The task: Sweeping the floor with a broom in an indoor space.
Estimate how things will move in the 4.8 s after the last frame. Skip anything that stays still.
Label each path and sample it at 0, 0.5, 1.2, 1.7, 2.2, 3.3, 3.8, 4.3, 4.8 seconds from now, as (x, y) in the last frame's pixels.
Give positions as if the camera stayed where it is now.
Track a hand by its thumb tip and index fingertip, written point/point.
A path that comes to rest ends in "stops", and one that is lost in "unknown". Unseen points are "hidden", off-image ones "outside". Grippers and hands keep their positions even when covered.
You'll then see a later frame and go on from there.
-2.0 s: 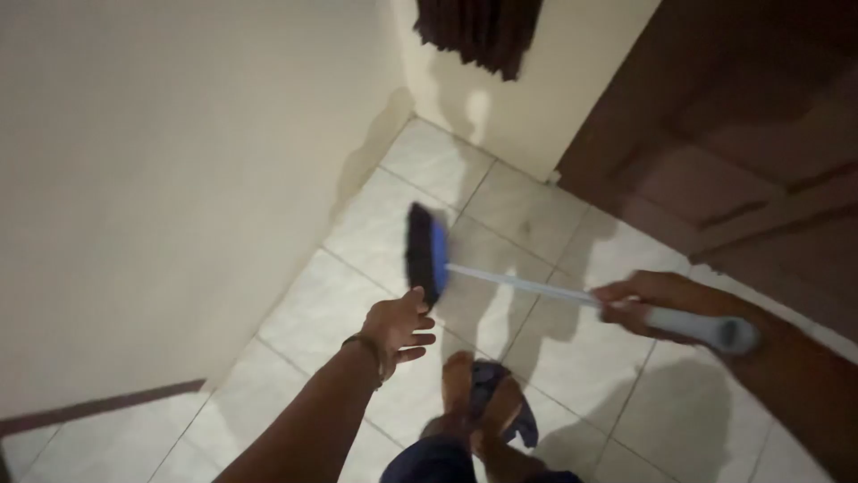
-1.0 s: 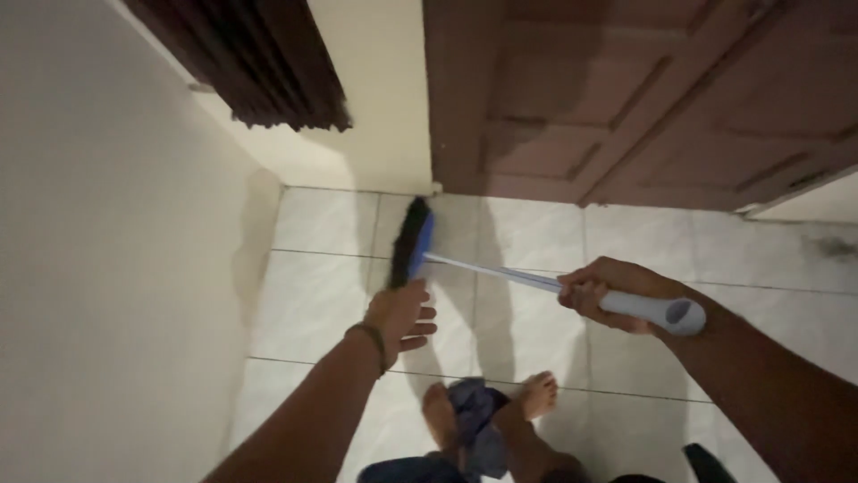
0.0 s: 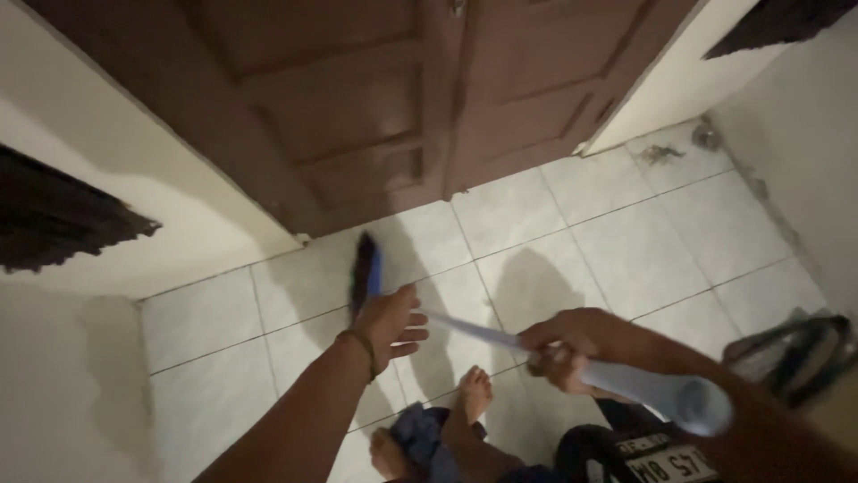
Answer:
blue broom with black bristles and grey handle: (493, 337) (601, 260) (564, 236) (480, 246) (523, 228) (568, 211) (573, 179) (581, 198) (591, 177)
left hand: (410, 287)/(421, 305) (400, 267)/(408, 287) (444, 201)/(446, 226) (422, 184)/(422, 210) (451, 182)/(448, 201) (557, 141)/(543, 166) (569, 161)/(553, 185) (564, 155)/(546, 177) (570, 138)/(556, 160)
right hand: (533, 329)/(529, 352) (613, 279)/(597, 290) (628, 246)/(605, 257) (456, 303)/(461, 305) (515, 278)/(521, 270) (545, 250)/(548, 254) (563, 201)/(545, 221) (547, 251)/(554, 246) (575, 205)/(568, 214)

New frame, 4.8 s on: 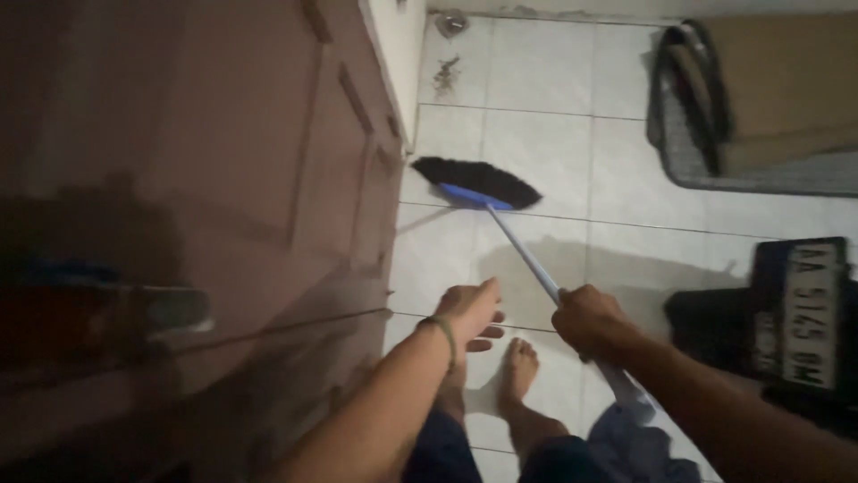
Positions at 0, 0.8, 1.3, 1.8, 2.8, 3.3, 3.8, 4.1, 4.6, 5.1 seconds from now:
blue broom with black bristles and grey handle: (532, 262) (539, 198) (535, 240) (564, 190) (575, 228) (643, 277) (627, 136) (657, 149) (638, 58) (616, 103)
left hand: (494, 284)/(501, 301) (491, 274)/(498, 299) (496, 267)/(502, 287) (493, 257)/(497, 274) (583, 252)/(574, 277) (567, 223)/(562, 254) (567, 166)/(565, 193) (602, 115)/(598, 143) (584, 122)/(585, 147) (569, 129)/(573, 149)
right hand: (566, 312)/(561, 312) (576, 252)/(579, 250) (554, 276)/(566, 289) (607, 236)/(598, 255) (585, 297)/(580, 279) (689, 317)/(680, 336) (662, 168)/(666, 177) (709, 169)/(713, 194) (679, 79)/(692, 94) (681, 94)/(669, 97)

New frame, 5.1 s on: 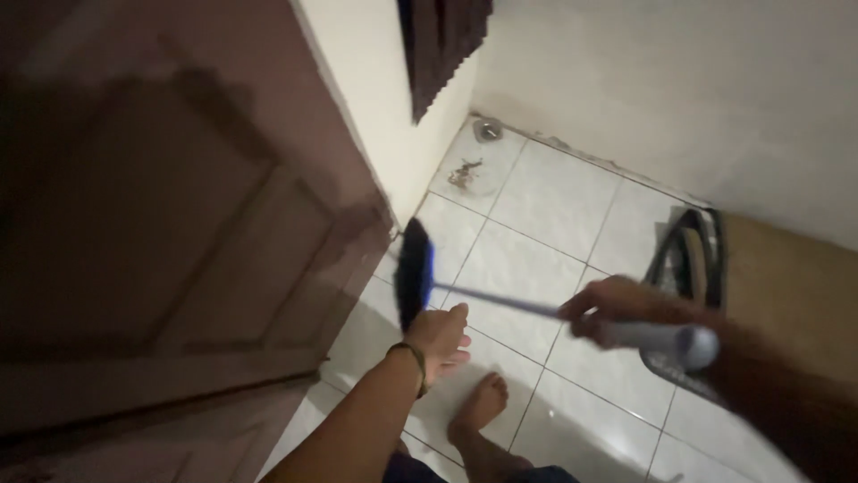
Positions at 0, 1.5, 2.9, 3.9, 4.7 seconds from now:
blue broom with black bristles and grey handle: (516, 305) (511, 298) outside (467, 454) (466, 379)
left hand: (464, 311)/(468, 327) (456, 311)/(459, 328) (452, 454)/(439, 465) (468, 466)/(449, 481) (473, 404)/(475, 410)
right hand: (571, 326)/(567, 320) (541, 348)/(549, 346) outside outside outside

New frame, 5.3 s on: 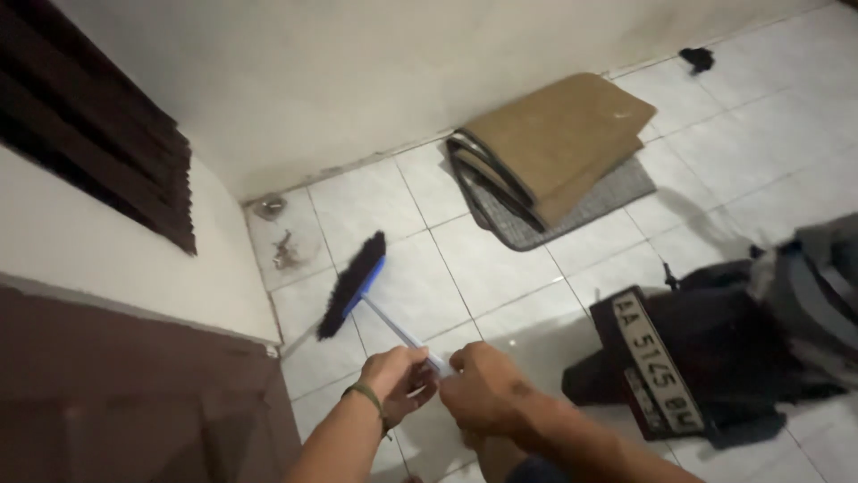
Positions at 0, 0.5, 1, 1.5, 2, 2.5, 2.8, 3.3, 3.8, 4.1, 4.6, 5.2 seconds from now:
blue broom with black bristles and grey handle: (399, 333) (389, 241) (358, 172) (343, 101) (326, 72) (331, 66) (335, 65) (337, 64) (338, 80) (337, 70) (350, 61) (412, 258)
left hand: (425, 349)/(422, 360) (416, 251)/(420, 258) (375, 174)/(380, 182) (331, 155)/(340, 162) (314, 107)/(321, 116) (314, 98)/(322, 107) (316, 97)/(326, 105) (319, 98)/(328, 106) (319, 105)/(326, 110) (317, 118)/(327, 122) (317, 146)/(323, 153) (395, 329)/(396, 329)
right hand: (447, 378)/(459, 360) (425, 257)/(432, 266) (409, 181)/(412, 178) (382, 79)/(389, 79) (331, 46)/(341, 49) (341, 43)/(350, 44) (345, 41)/(355, 48) (347, 40)/(355, 42) (341, 61)/(347, 65) (340, 36)/(353, 48) (357, 35)/(370, 27) (404, 239)/(414, 235)

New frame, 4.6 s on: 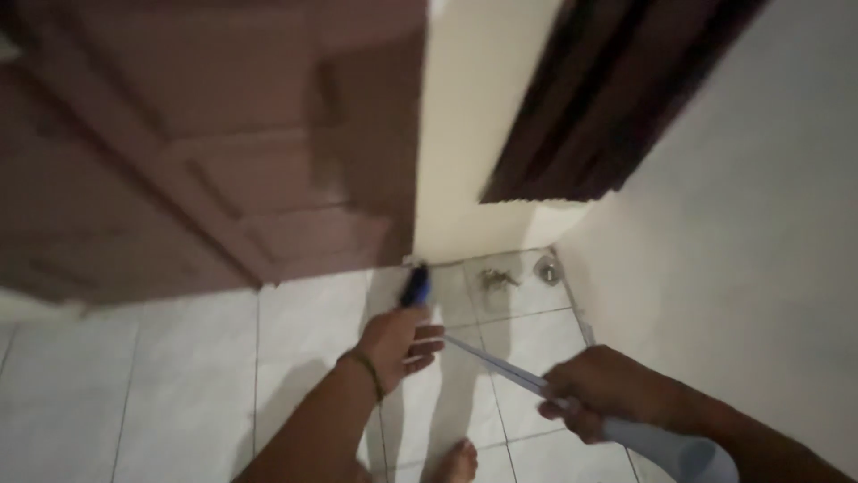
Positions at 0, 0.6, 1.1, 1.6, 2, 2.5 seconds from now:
blue broom with black bristles and grey handle: (512, 372) (222, 398) (454, 342) (519, 344) (602, 308) (661, 305)
left hand: (424, 310)/(429, 317) (180, 361)/(194, 363) (214, 365)/(232, 363) (358, 312)/(364, 316) (417, 301)/(419, 308) (485, 283)/(479, 293)
right hand: (554, 391)/(565, 414) (249, 394)/(254, 409) (517, 343)/(514, 343) (559, 349)/(557, 365) (678, 317)/(666, 312) (731, 297)/(747, 314)

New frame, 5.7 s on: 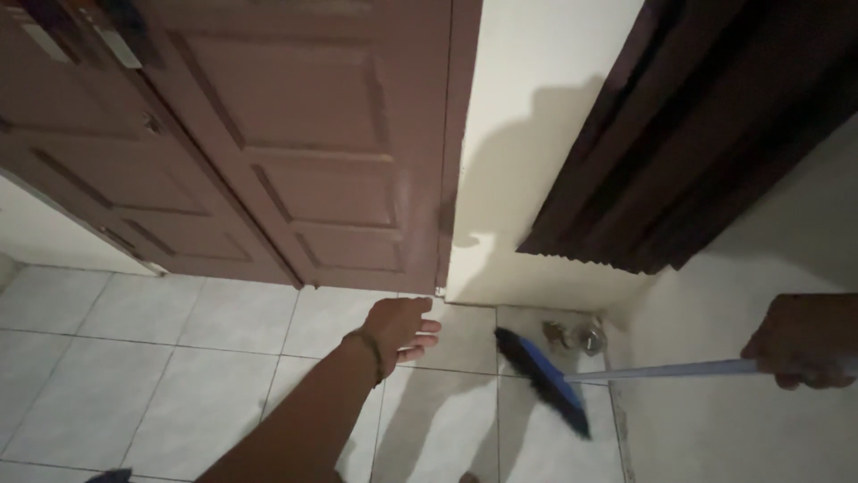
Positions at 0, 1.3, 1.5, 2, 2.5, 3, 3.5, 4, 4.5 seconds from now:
blue broom with black bristles and grey handle: (664, 370) (612, 390) (601, 376) (459, 318) (358, 272) (474, 218) (546, 235) (493, 258) (463, 359)
left hand: (427, 302)/(430, 310) (440, 324)/(444, 332) (409, 324)/(414, 333) (319, 324)/(330, 333) (321, 276)/(337, 285) (347, 245)/(361, 256) (439, 224)/(443, 238) (522, 239)/(542, 238) (444, 365)/(470, 372)
right hand: (794, 350)/(822, 368) (667, 381)/(687, 403) (663, 373)/(650, 375) (512, 245)/(516, 278) (373, 238)/(374, 247) (523, 138)/(529, 189) (604, 170)/(595, 208) (543, 230)/(518, 245) (438, 374)/(429, 384)

